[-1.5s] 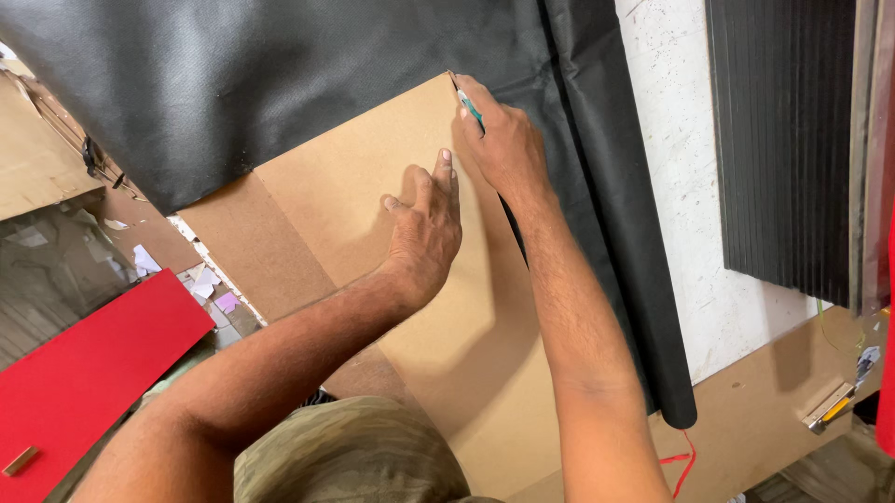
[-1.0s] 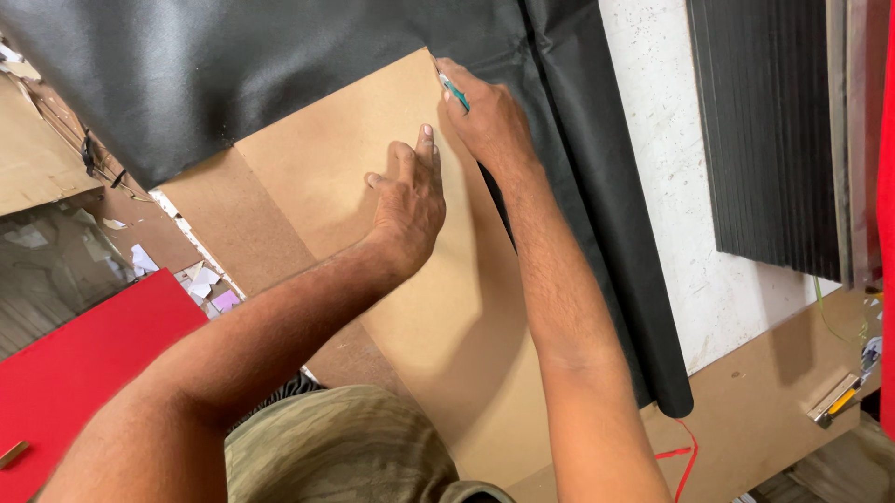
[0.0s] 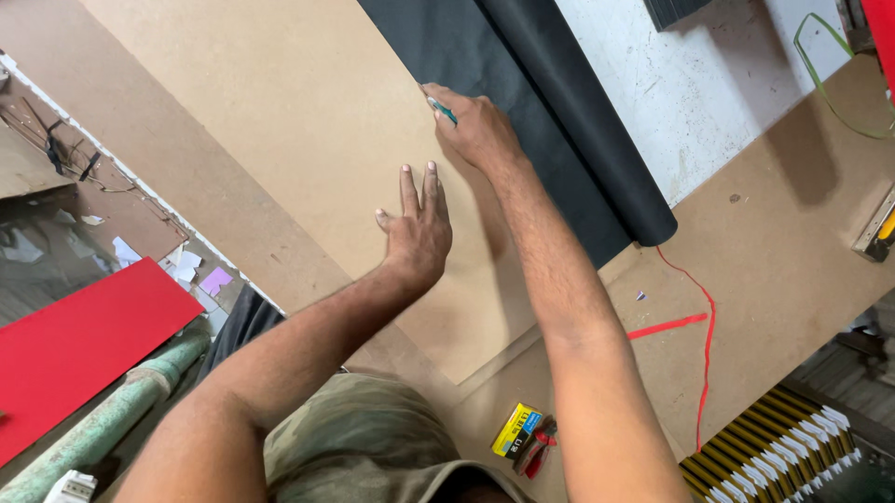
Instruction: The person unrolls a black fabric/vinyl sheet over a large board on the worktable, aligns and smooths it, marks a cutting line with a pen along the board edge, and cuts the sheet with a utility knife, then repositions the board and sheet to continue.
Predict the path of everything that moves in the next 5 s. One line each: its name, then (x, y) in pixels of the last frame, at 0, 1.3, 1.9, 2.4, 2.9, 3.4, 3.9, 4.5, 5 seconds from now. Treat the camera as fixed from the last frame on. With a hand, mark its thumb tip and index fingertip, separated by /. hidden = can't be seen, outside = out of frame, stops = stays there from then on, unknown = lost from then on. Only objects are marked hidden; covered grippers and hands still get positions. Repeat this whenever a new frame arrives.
teal utility knife: (442, 109) (587, 328) (377, 415) (305, 375) (76, 143) outside outside outside outside
left hand: (428, 242)/(432, 181) (426, 258)/(440, 185) (224, 384)/(327, 387) outside outside outside outside outside/(297, 11) outside/(294, 6)
right hand: (436, 110)/(426, 84) (586, 341)/(593, 320) (394, 367)/(420, 359) (274, 367)/(308, 359) (31, 119)/(92, 116) outside outside outside outside

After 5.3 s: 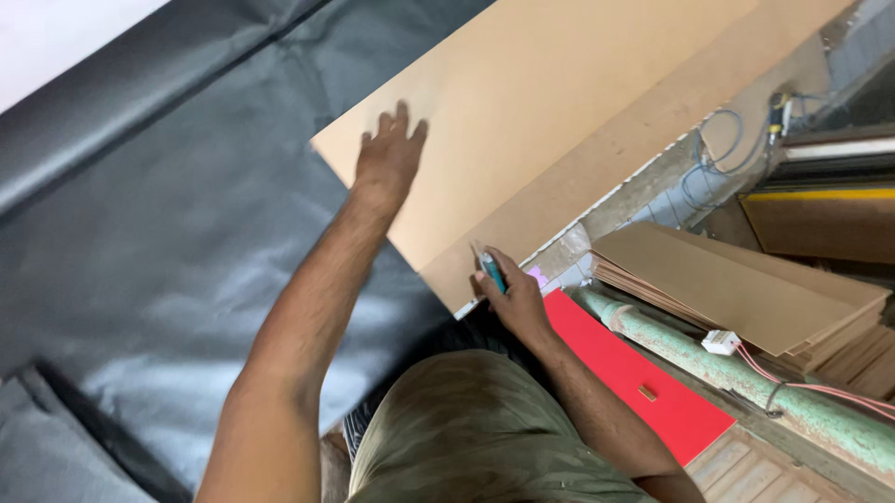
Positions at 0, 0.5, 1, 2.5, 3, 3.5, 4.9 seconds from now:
teal utility knife: (492, 271) (764, 36) outside stops
rectangular tan template board: (538, 91) (528, 79) (540, 69) (540, 95) stops
folded black vinyl piece: hidden hidden hidden (645, 54) (646, 36) (703, 69) (177, 393)
left hand: (396, 162)/(421, 122) (384, 224)/(360, 214) (384, 258)/(362, 259) (569, 93)/(544, 86) (573, 74)/(539, 78) (530, 167)/(492, 129) (213, 453)/(181, 495)
right hand: (483, 274)/(488, 248) (754, 44)/(782, 20) outside (695, 44)/(694, 38) outside outside (567, 142)/(575, 120)

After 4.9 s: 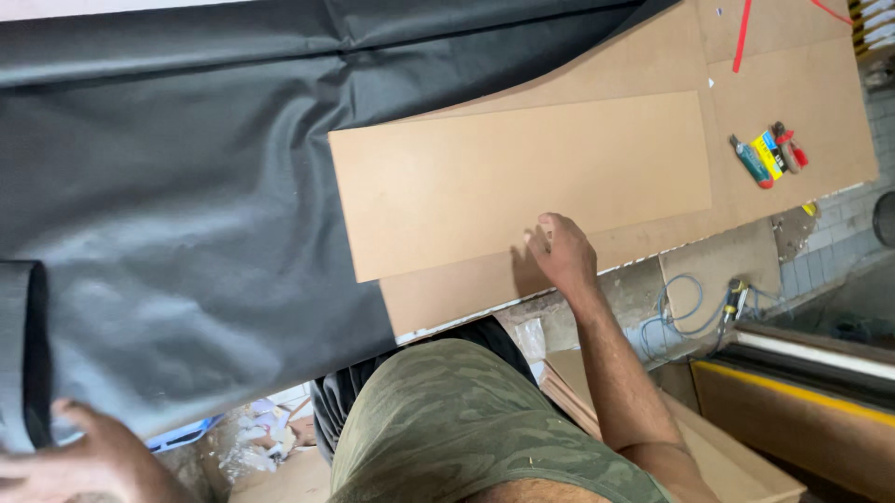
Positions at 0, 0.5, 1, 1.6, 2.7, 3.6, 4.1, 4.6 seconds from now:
rectangular tan template board: (524, 182) (519, 181) (566, 256) (566, 256) (566, 256) (566, 256) (566, 256) (553, 263)
roll of black vinyl sheet: (308, 84) (308, 84) (311, 101) (308, 91) (384, 226) (378, 174) (414, 94) (534, 132)
left hand: (57, 408)/outside (377, 306)/(338, 315) (415, 274)/(394, 281) (277, 366)/(290, 372) (343, 479)/(353, 493) (364, 245)/(299, 249) (362, 247)/(296, 250) (395, 262)/(348, 271)
right hand: (528, 235)/(540, 219) (547, 87)/(539, 91) (555, 44)/(545, 53) outside (617, 198)/(618, 207) (491, 77)/(492, 44) (533, 108)/(542, 73) (712, 198)/(739, 187)

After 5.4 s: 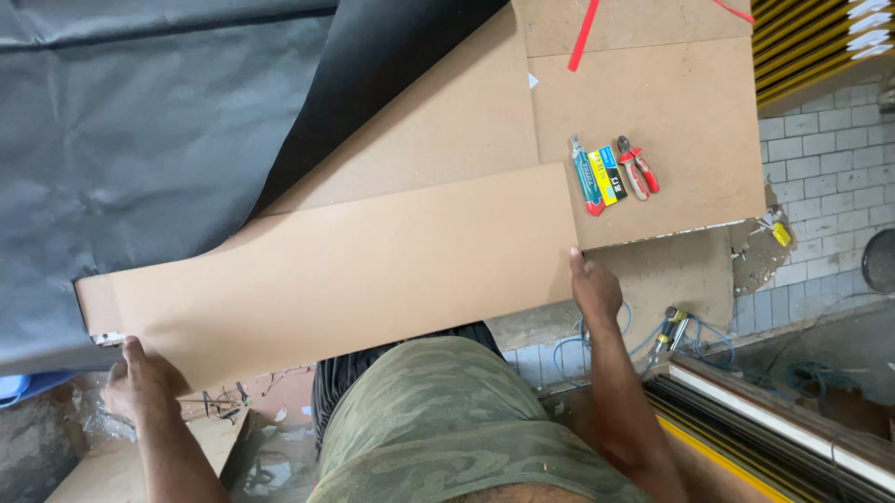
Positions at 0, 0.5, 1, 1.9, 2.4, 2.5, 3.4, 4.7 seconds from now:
rectangular tan template board: (357, 272) (369, 266) (195, 143) (292, 167) (296, 171) (296, 177) (341, 159) (302, 177)
left hand: (129, 343)/(134, 360) outside/(4, 365) outside (122, 274)/(63, 235) (116, 274)/(74, 261) (125, 270)/(93, 266) (122, 277)/(80, 256) (125, 279)/(95, 267)
right hand: (574, 254)/(582, 273) (636, 227)/(622, 218) (456, 131)/(464, 98) (530, 204)/(538, 187) (533, 202)/(540, 189) (533, 201)/(540, 189) (534, 198)/(535, 190) (543, 202)/(546, 195)

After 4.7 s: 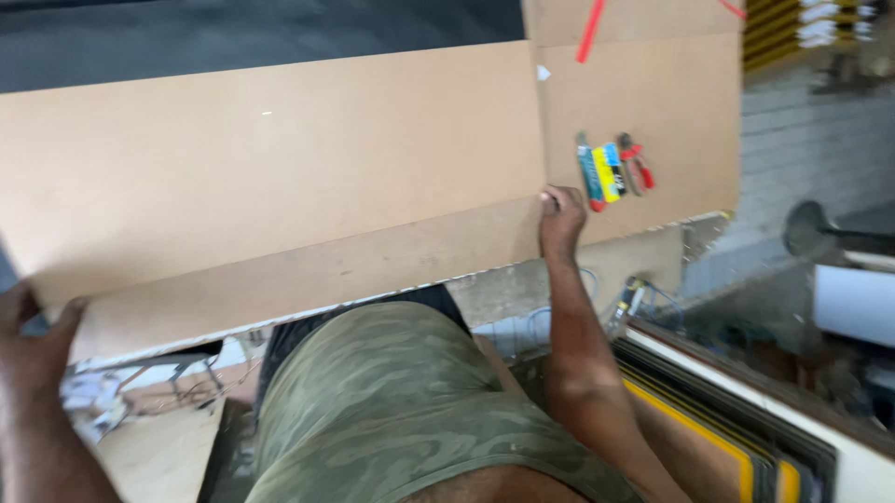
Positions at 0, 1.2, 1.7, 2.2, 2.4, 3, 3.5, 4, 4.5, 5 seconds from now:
teal utility knife: (589, 173) (589, 173) (589, 173) (589, 173) (589, 165) (70, 65) outside (42, 81) (292, 61) (303, 63)
rectangular tan template board: (280, 165) (330, 145) (279, 164) (286, 174) stops
left hand: (79, 297)/(36, 285) (31, 305)/(3, 284) (48, 309)/outside (133, 278)/(82, 259) (133, 223)/(74, 212) (92, 183)/outside (108, 187)/(34, 145) (109, 191)/(47, 148) (134, 178)/(64, 147) (414, 145)/(350, 103)
right hand: (544, 195)/(548, 188) (541, 194)/(540, 187) (573, 185)/(582, 178) (610, 168)/(622, 158) (588, 174)/(599, 159) (51, 73)/outside outside (18, 90)/outside (283, 63)/(249, 58) (305, 65)/(275, 61)

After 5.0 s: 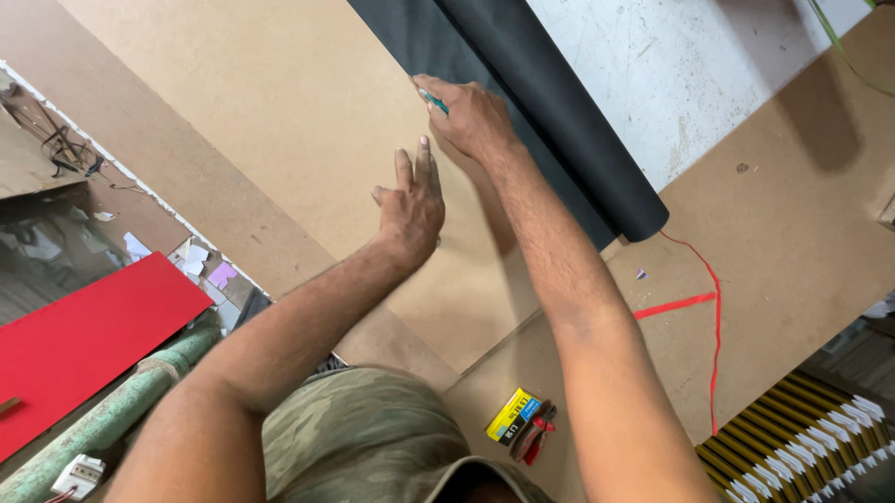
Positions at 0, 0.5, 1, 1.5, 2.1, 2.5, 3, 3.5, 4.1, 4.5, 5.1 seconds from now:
teal utility knife: (434, 101) (573, 274) (601, 311) (487, 384) (298, 338) (187, 309) outside outside outside outside outside
left hand: (430, 231)/(427, 158) (436, 247)/(431, 159) (436, 246)/(431, 158) (430, 233)/(424, 167) (254, 72)/(285, 75) outside outside outside outside outside outside
right hand: (430, 104)/(416, 77) (570, 274)/(562, 248) (597, 312)/(595, 287) (474, 382)/(485, 371) (280, 337)/(298, 333) (167, 305)/(190, 297) outside outside outside outside outside

